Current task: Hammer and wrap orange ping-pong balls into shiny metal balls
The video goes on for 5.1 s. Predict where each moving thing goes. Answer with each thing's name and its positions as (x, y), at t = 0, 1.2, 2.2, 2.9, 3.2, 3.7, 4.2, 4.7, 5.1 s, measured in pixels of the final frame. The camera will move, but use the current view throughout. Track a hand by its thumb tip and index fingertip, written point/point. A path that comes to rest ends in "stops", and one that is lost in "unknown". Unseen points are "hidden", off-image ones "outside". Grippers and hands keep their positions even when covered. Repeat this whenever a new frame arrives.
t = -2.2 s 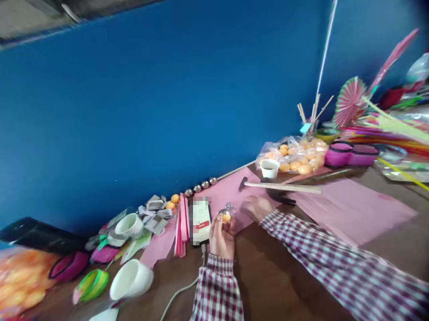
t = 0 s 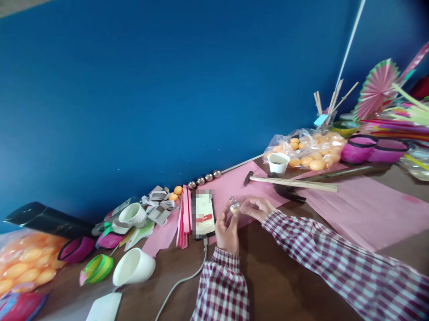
right hand: (241, 210)/(242, 211) (239, 211)/(241, 212) (239, 210)/(241, 213) (239, 211)/(242, 214) (239, 211)/(242, 213) (240, 211)/(239, 206) (238, 212)/(235, 204) stops

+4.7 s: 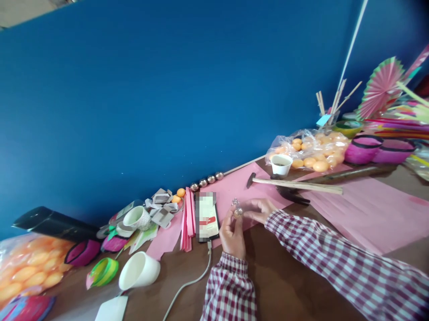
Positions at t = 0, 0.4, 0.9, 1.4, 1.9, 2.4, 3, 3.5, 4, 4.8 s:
orange ping-pong ball partly covered in shiny metal: (238, 211) (239, 211) (237, 211) (239, 212) (240, 213) (238, 214) (230, 217) (232, 219) (228, 222) (231, 219)
left hand: (241, 216)/(234, 206) (242, 216)/(236, 206) (238, 215)/(233, 204) (234, 215)/(231, 205) (237, 215)/(234, 208) (237, 215)/(237, 208) (225, 215)/(228, 212) (224, 215)/(229, 214) (219, 217)/(229, 215) (225, 215)/(227, 210)
right hand: (241, 215)/(237, 207) (241, 213)/(238, 207) (242, 217)/(238, 206) (243, 217)/(238, 206) (244, 220)/(237, 205) (245, 218)/(236, 204) (243, 209)/(237, 206) (242, 210)/(243, 210) (246, 206)/(246, 205) (250, 208)/(247, 208)

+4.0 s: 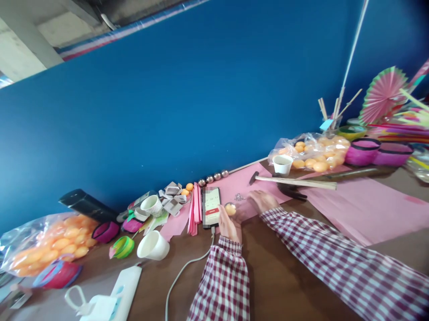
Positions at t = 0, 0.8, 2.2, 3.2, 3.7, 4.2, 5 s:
orange ping-pong ball partly covered in shiny metal: (231, 210) (233, 207) (244, 204) stops
left hand: (222, 204)/(232, 204) (228, 203)/(230, 200) (239, 204)/(239, 196) (245, 206)/(239, 196) stops

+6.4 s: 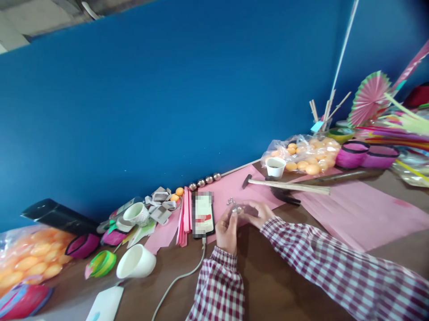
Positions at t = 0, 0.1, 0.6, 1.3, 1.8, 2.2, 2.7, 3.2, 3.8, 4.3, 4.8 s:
orange ping-pong ball partly covered in shiny metal: (237, 210) (238, 212) (236, 214) (237, 214) (237, 212) (232, 213) (230, 211) (227, 212) (224, 213) stops
small hammer with wooden handle: (284, 185) (284, 185) (284, 185) (284, 185) (284, 185) (284, 185) (286, 187) (271, 200) stops
left hand: (236, 213)/(234, 204) (236, 213)/(234, 205) (236, 214)/(235, 206) (238, 214)/(236, 205) (239, 216)/(234, 204) (232, 212)/(230, 206) (234, 213)/(226, 205) (230, 212)/(222, 204) (230, 213)/(221, 204) (230, 212)/(220, 204) (223, 210)/(222, 206)
right hand: (239, 216)/(236, 205) (239, 217)/(236, 206) (241, 218)/(236, 208) (242, 219)/(235, 207) (241, 216)/(237, 204) (250, 204)/(245, 189) (271, 184)/(266, 184) (258, 198)/(251, 190) stops

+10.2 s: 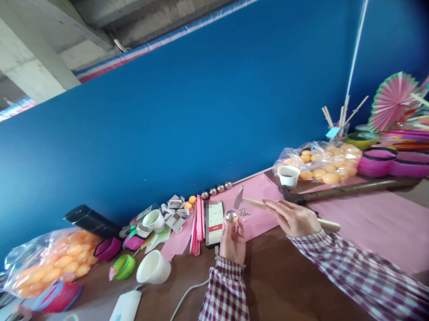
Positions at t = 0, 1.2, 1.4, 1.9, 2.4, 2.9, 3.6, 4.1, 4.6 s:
left hand: (228, 221)/(229, 217) (228, 221)/(231, 216) (227, 222)/(230, 216) (233, 221)/(228, 212) (236, 222)/(229, 212) (239, 222)/(232, 212) (240, 222)/(232, 213) (242, 223)/(231, 212) (235, 221)/(230, 213)

